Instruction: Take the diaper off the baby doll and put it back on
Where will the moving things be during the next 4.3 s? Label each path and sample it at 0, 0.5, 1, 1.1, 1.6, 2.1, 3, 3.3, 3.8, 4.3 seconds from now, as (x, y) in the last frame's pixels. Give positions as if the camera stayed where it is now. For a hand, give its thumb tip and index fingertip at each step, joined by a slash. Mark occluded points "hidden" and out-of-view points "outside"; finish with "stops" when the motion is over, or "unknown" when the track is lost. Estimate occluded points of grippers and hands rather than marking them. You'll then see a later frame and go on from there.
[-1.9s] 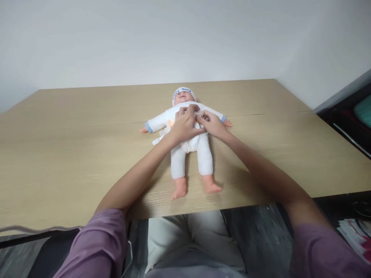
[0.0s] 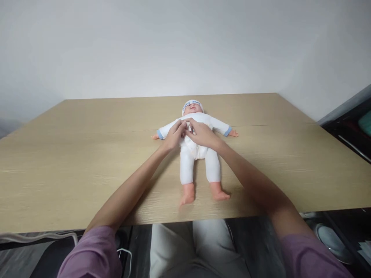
baby doll in white outfit: (197, 134) (197, 134) (197, 134) (197, 134) (197, 134) (197, 134) (197, 134) (195, 136) (197, 137) outside
white diaper with orange print: (198, 145) (197, 145) (197, 143) (197, 143) (197, 143) (197, 144) (197, 146) (198, 147) (199, 148) outside
left hand: (187, 122)/(187, 130) (181, 125)/(179, 126) (195, 161)/(188, 162) (196, 158)/(188, 157) (194, 157)/(191, 158) (192, 153)/(184, 149) (174, 146)/(173, 143) (174, 131)/(168, 123) (173, 132)/(166, 130) outside
right hand: (187, 130)/(182, 123) (196, 128)/(189, 118) (205, 159)/(207, 158) (203, 158)/(205, 159) (201, 164)/(200, 157) (204, 153)/(212, 149) (223, 146)/(222, 143) (216, 128)/(220, 118) (218, 126)/(222, 124) (261, 234)/(257, 210)

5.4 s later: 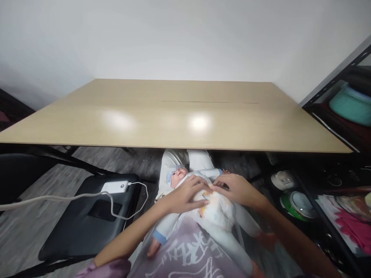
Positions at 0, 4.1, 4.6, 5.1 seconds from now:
baby doll in white outfit: (203, 202) (192, 206) stops
white diaper with orange print: (217, 208) hidden (202, 157) (202, 157)
left hand: (210, 204)/(213, 193) (226, 239)/(229, 219) (227, 241)/(230, 219) (225, 235)/(229, 216)

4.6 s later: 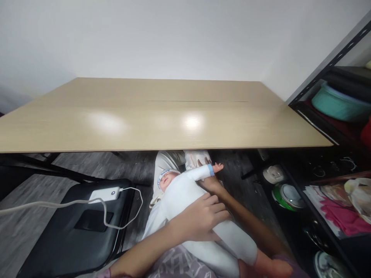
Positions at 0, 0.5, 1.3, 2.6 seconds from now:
baby doll in white outfit: (189, 210) (189, 208) (183, 219) (196, 142)
right hand: (195, 177)/(196, 162) (202, 169)/(200, 159) (185, 178)/(183, 169) (217, 131)/(222, 130)

